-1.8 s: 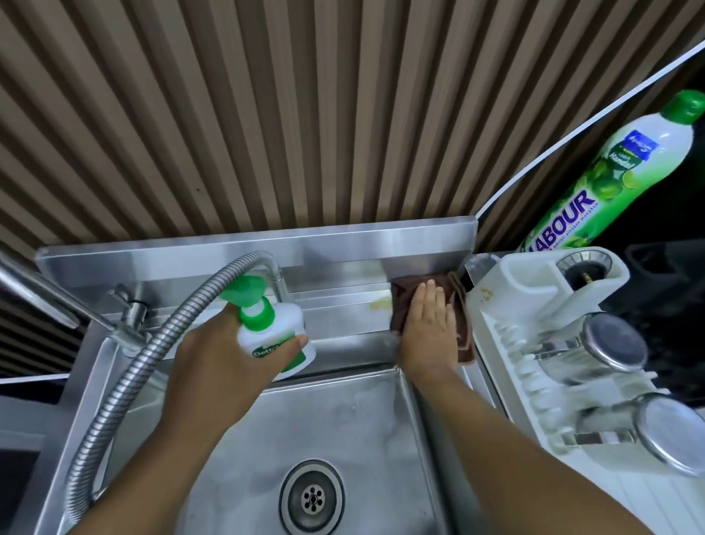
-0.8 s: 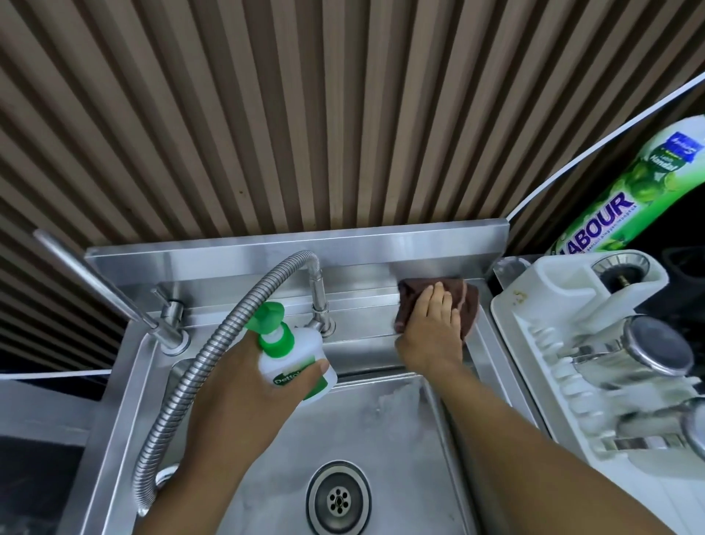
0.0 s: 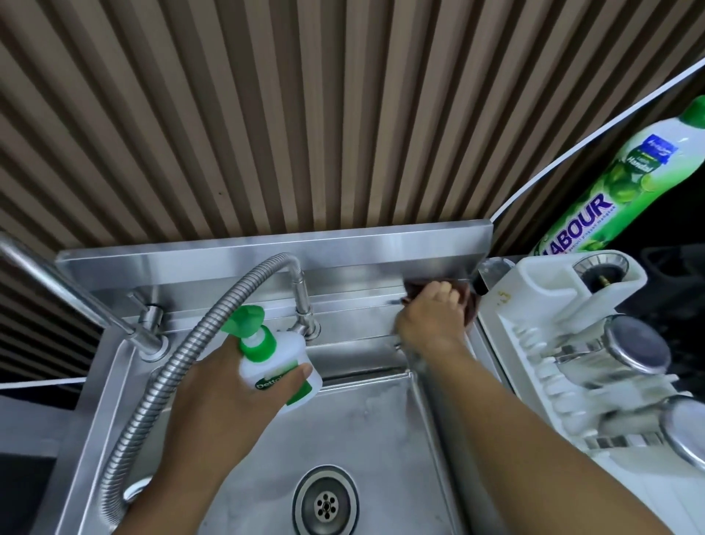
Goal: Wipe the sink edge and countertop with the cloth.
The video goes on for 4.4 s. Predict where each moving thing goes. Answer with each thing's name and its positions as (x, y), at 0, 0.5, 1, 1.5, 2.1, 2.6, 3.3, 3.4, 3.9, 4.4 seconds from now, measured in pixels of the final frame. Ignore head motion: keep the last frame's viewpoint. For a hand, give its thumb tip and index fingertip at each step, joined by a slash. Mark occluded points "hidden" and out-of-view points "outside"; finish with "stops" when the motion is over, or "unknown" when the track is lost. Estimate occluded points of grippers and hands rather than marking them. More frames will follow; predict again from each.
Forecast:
brown cloth: (441, 291) (357, 306) (445, 289) (454, 304) (444, 298) (439, 304) (446, 290) (452, 305) (417, 328) (415, 347)
right hand: (413, 303)/(439, 286) (330, 344)/(327, 306) (417, 288)/(461, 283) (403, 299)/(438, 289) (415, 319)/(438, 305) (395, 303)/(422, 291) (415, 288)/(458, 282) (395, 301)/(435, 285) (410, 335)/(428, 330) (389, 286)/(388, 317)

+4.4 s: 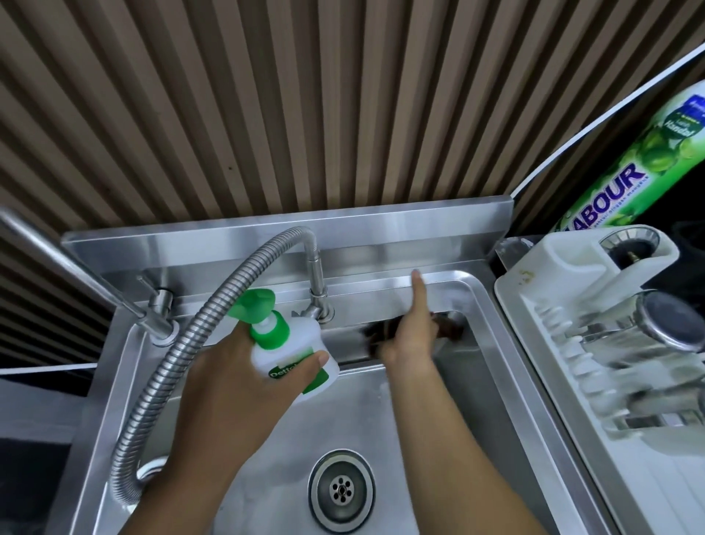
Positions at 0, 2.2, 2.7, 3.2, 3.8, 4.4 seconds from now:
brown cloth: (432, 329) (486, 208) (413, 213) (467, 247) (426, 259) (440, 255)
left hand: (322, 351)/(280, 336) (321, 347)/(274, 333) (322, 349)/(273, 332) (323, 345)/(279, 332) (327, 355)/(282, 350) (328, 369)/(291, 343)
right hand: (406, 266)/(402, 299) (441, 202)/(480, 198) (356, 232)/(376, 196) (442, 228)/(490, 234) (465, 221)/(478, 245) (494, 211)/(500, 243)

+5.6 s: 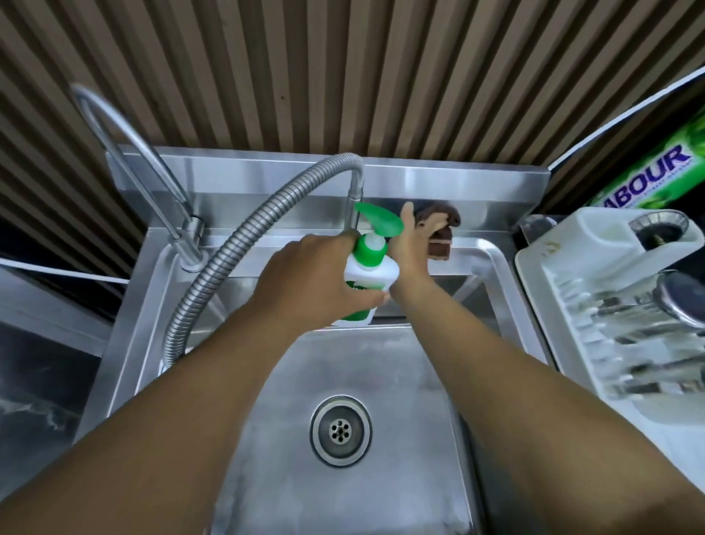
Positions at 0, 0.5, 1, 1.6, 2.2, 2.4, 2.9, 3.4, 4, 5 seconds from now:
brown cloth: (438, 226) (416, 177) (440, 226) (387, 217) (395, 239) (425, 246) (473, 297) (381, 295) (533, 299) (534, 334)
white soap bottle with green pump: (369, 272) (371, 263) (366, 268) (348, 285) (335, 285) (334, 289) (331, 298) (328, 297) (405, 245) (429, 228)
left hand: (392, 294)/(362, 254) (390, 281)/(365, 246) (384, 289)/(359, 258) (375, 303)/(348, 261) (363, 304)/(338, 261) (361, 310)/(334, 265) (363, 317)/(330, 269) (359, 315)/(327, 274) (447, 255)/(407, 238) (472, 240)/(432, 203)
right hand: (406, 189)/(428, 214) (367, 218)/(370, 177) (415, 198)/(433, 215) (415, 192)/(396, 181) (359, 283)/(361, 245) (411, 293)/(405, 254) (423, 294)/(457, 286) (415, 273)/(401, 249) (556, 278)/(540, 267) (534, 333)/(530, 307)

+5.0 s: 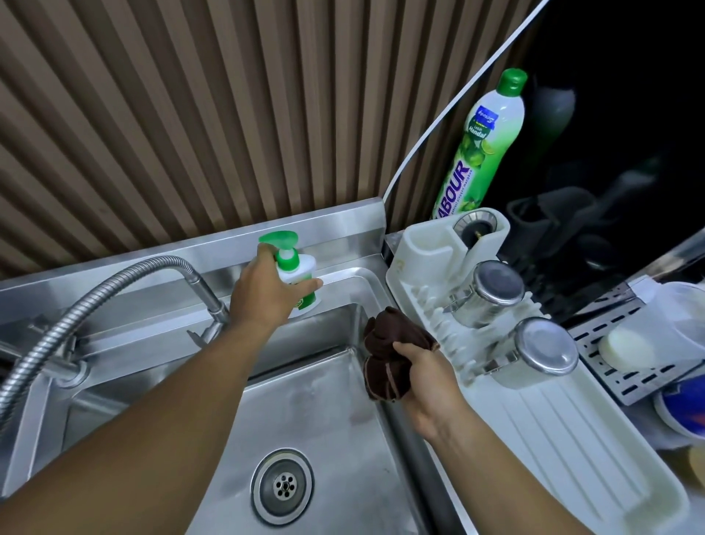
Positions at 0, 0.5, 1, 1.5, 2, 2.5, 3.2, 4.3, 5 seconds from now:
brown cloth: (393, 347) (386, 352) (373, 363) (358, 340) (361, 319) (366, 332) (398, 399) outside outside
left hand: (324, 280)/(283, 257) (320, 296)/(272, 259) (366, 393)/(376, 349) (340, 334)/(345, 329) (358, 330)/(365, 326) (376, 346)/(384, 326) (409, 410)/(407, 378) outside outside
right hand: (392, 347)/(387, 324) (388, 345)/(384, 328) (385, 317)/(399, 306) (384, 328)/(382, 331) (378, 325)/(372, 318) (382, 357)/(377, 320) (416, 424)/(411, 388) outside outside

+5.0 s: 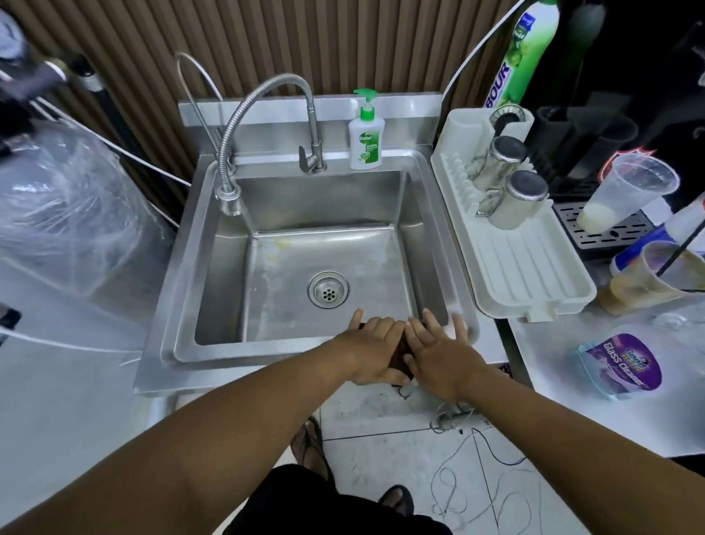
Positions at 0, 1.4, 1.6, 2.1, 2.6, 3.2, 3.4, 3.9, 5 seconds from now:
brown cloth: (400, 353) (175, 340) (179, 334) (189, 293) (205, 262) (222, 234) (268, 234) (289, 195) (290, 245)
left hand: (411, 378)/(403, 320) (141, 355)/(182, 332) (165, 375)/(175, 353) (188, 311)/(167, 277) (201, 279)/(193, 256) (221, 208)/(224, 224) (245, 219)/(252, 216) (270, 187)/(265, 163) (229, 197)/(229, 196)
right hand: (407, 352)/(407, 320) (176, 351)/(193, 352) (171, 343)/(182, 352) (198, 304)/(192, 297) (209, 278)/(201, 269) (245, 223)/(239, 237) (277, 215)/(265, 225) (311, 196)/(304, 195) (292, 226)/(291, 222)

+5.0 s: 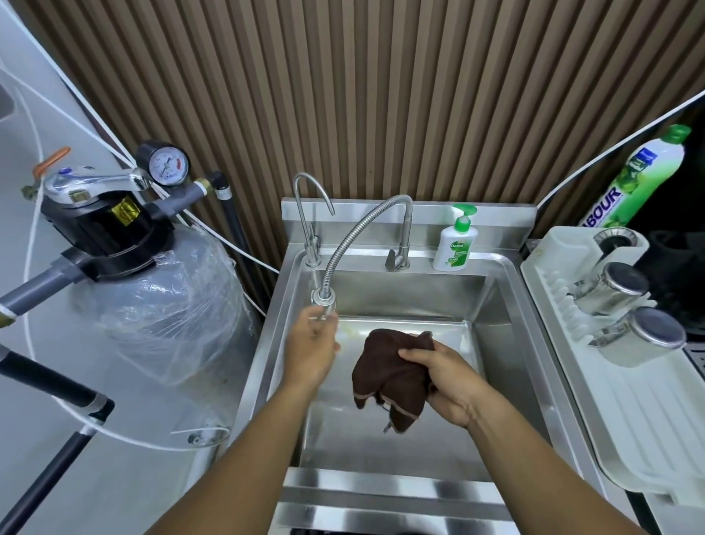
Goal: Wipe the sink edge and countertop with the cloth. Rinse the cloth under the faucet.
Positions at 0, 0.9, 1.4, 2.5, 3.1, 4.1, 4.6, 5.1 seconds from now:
brown cloth: (391, 373) (406, 397) (402, 392) (395, 383) (399, 379) (400, 381) (397, 387) (401, 392)
flexible metal faucet hose: (363, 223) (411, 256) (405, 259) stops
left hand: (333, 313)/(331, 309) (419, 320)/(410, 329) (379, 271)/(380, 277) (387, 327)/(402, 369) (392, 353)/(396, 347) (390, 355)/(390, 351) (393, 351)/(404, 355) (410, 351)/(411, 367)
right hand: (397, 354)/(392, 344) (417, 381)/(409, 383) (417, 371)/(404, 377) (413, 356)/(395, 359) (411, 353)/(404, 355) (412, 361)/(410, 359) (398, 352)/(400, 363) (401, 359)/(397, 370)

